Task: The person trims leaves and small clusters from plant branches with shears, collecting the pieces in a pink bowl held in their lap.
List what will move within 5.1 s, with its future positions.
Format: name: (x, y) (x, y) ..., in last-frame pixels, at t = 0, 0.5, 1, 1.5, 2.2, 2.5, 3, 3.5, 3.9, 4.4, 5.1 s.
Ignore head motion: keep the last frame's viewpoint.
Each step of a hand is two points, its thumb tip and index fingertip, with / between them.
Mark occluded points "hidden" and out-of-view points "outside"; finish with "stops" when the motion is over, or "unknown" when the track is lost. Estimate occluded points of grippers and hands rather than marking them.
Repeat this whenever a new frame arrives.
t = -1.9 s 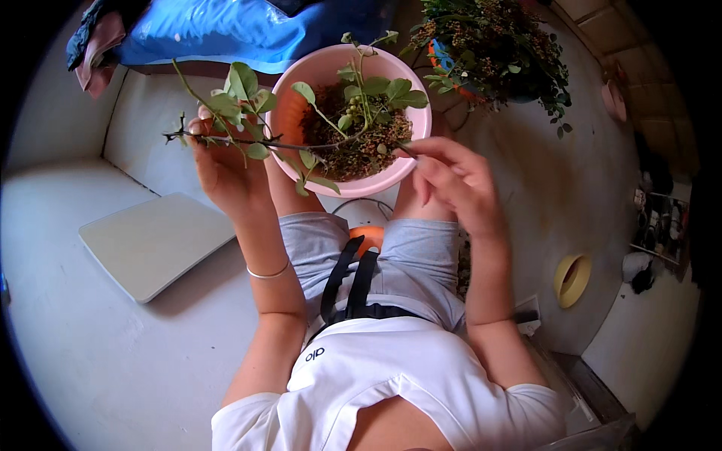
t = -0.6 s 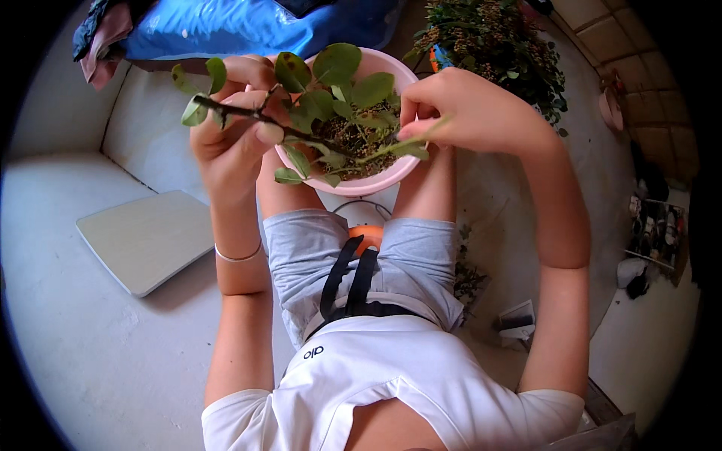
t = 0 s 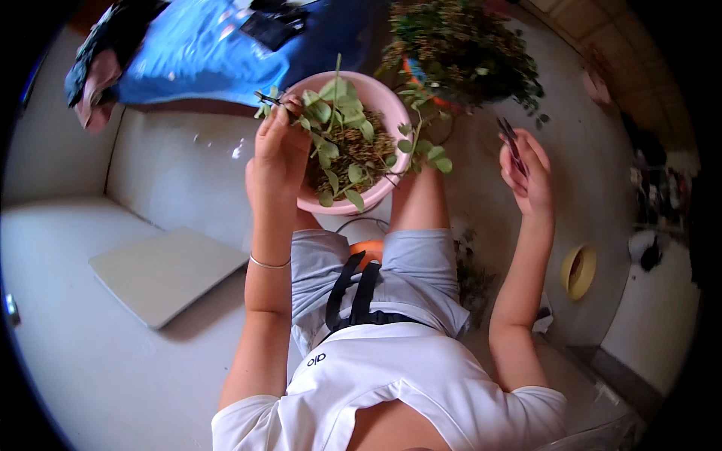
small pink-handled shears: (513, 148) (578, 310) (564, 325) (524, 189) hidden hidden hidden hidden hidden hidden (416, 187)
thorny branch with green leaves: (344, 141) (478, 254) (463, 270) stops
left hand: (275, 113)/(289, 102) (525, 237)/(525, 239) (504, 252)/(502, 247) (434, 191)/(434, 188) (320, 167)/(320, 169) (324, 169)/(325, 166) (326, 170)/(329, 156) (326, 170)/(326, 164) (355, 109)/(355, 104) outside (500, 15)/(494, 11)
right hand: (519, 137)/(501, 135) (585, 313)/(580, 300) (571, 326)/(568, 316) (517, 181)/(501, 187) (427, 135)/(428, 139) (431, 134)/(428, 141) (433, 130)/(430, 131) (421, 127)/(417, 129) (426, 131)/(421, 132) (454, 168)/(456, 169) (409, 181)/(404, 185)

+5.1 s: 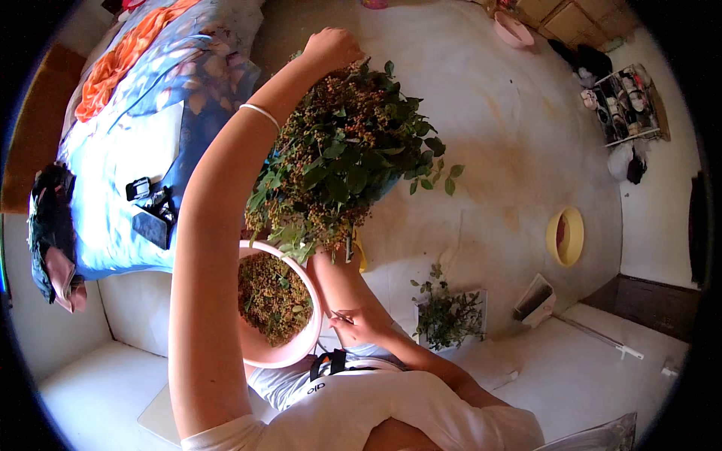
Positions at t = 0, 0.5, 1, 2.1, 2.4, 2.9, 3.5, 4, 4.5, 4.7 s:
small pink-handled shears: (342, 318) (344, 320) (344, 319) (342, 313) (340, 310) (356, 304) (330, 349) (308, 361) (309, 349) (309, 347)
short branch with berry clusters: hidden hidden hidden (338, 76) (296, 62) (199, 306) (248, 367) (282, 369) stops
left hand: (363, 53)/(355, 48) (345, 49)/(346, 53) (359, 62)/(348, 58) (362, 40)/(353, 24) (281, 2)/outside (130, 322)/(108, 304) (249, 385)/(251, 383) (291, 389)/(293, 386) (267, 391)/(262, 384) (287, 401)/(287, 400)
right hand: (332, 319)/(332, 318) (334, 321)/(332, 323) (333, 320)/(333, 322) (330, 312)/(328, 316) (328, 312)/(332, 317) (340, 308)/(343, 313) (327, 349)/(325, 360) (301, 360)/(304, 365) (307, 357)/(302, 350) (310, 357)/(304, 349)

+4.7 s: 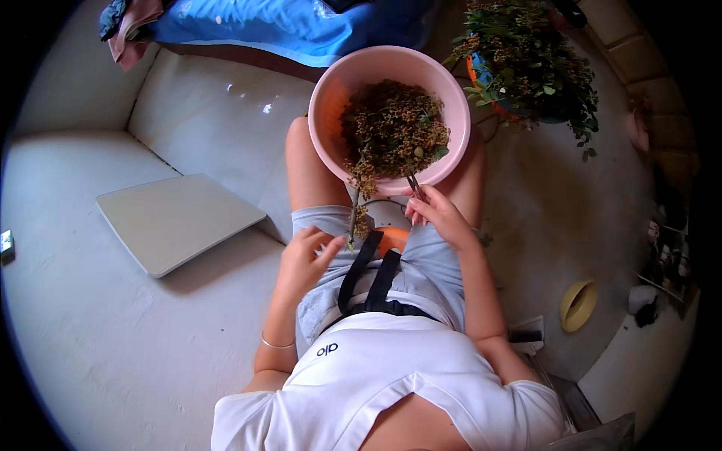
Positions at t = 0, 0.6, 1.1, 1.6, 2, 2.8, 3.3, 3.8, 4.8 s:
small pink-handled shears: (416, 189) (416, 191) (414, 174) (409, 188) (406, 187) stops
short branch with berry clusters: (359, 195) (357, 187) (353, 160) (381, 164) (389, 170) stops
left hand: (339, 238)/(332, 240) (348, 236)/(340, 243) (328, 168)/(317, 180) (377, 191)/(365, 198) (391, 201)/(381, 204) (390, 200)/(379, 205) (391, 199)/(380, 204) (386, 196)/(376, 202) (386, 202)/(377, 208)
right hand: (413, 198)/(404, 191) (413, 201)/(405, 195) (414, 183)/(408, 171) (412, 193)/(411, 185) (408, 191)/(411, 185) (409, 187)/(414, 186) (410, 184)/(413, 183) (412, 183)/(407, 184) (414, 177)/(411, 190)

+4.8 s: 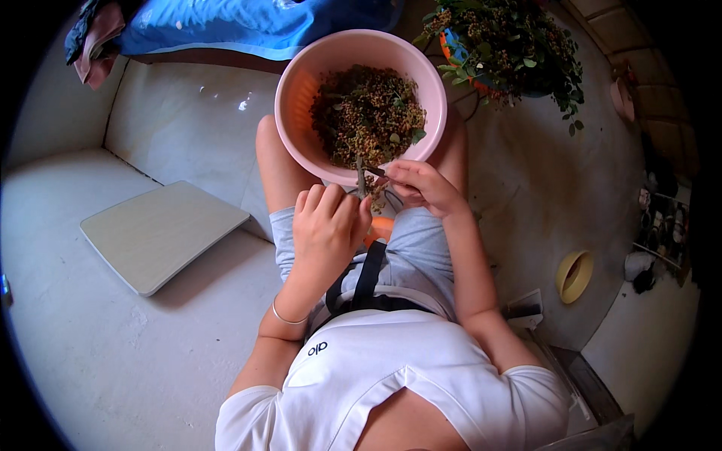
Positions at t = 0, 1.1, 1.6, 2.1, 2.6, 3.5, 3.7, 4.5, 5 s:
small pink-handled shears: (384, 173) (398, 180) (381, 172) (376, 171) (414, 135) (404, 105) (404, 110) (418, 163) (381, 137)
short branch with berry clusters: (361, 167) (362, 168) (360, 166) (358, 166) (339, 140) (350, 103) (350, 102) (363, 109) (358, 110)
left hand: (362, 198)/(353, 205) (367, 203)/(356, 208) (368, 202)/(357, 208) (368, 201)/(355, 208) (310, 139)/(300, 152) (317, 81)/(321, 67) (325, 75)/(332, 62) (336, 114)/(328, 105) (336, 118)/(325, 111)
right hand: (391, 167)/(390, 180) (394, 182)/(398, 174) (389, 178)/(400, 170) (385, 176)/(396, 168) (403, 137)/(410, 125) (391, 110)/(398, 94) (393, 117)/(399, 99) (435, 168)/(413, 168) (384, 143)/(378, 137)

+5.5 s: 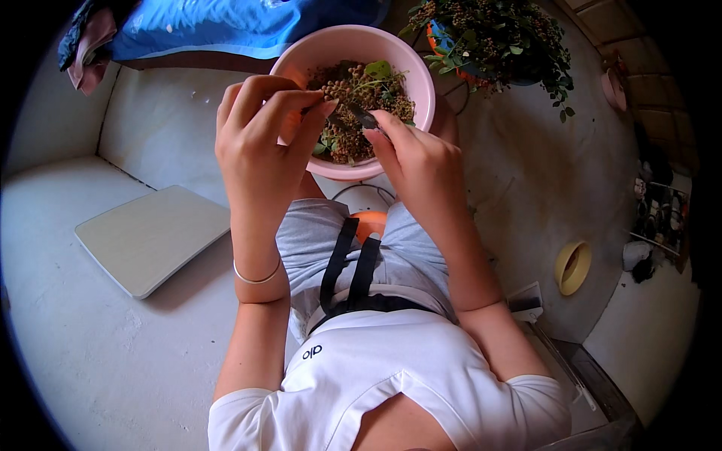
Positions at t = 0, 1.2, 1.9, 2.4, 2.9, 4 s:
small pink-handled shears: (367, 118) (359, 105) (368, 90) (368, 91) (371, 95) (387, 117)
left hand: (323, 104)/(314, 95) (325, 97)/(317, 91) (325, 88)/(317, 81) (328, 91)/(321, 82) unknown
right hand: (373, 131)/(382, 113) (365, 116)/(377, 108) (373, 101)/(386, 90) (374, 101)/(392, 97) (376, 104)/(393, 101) (396, 108)/(386, 114)

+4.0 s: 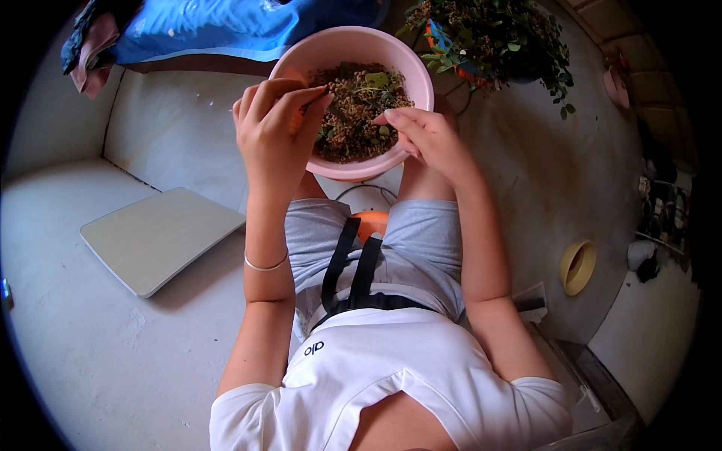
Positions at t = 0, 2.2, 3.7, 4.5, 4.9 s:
short branch with berry clusters: (351, 90) hidden (349, 119) (349, 121) (357, 120)
right hand: (392, 108)/(383, 114) (381, 109)/(357, 131) (367, 114)/(369, 121) (386, 112)/(385, 126) (379, 115)/(380, 125)

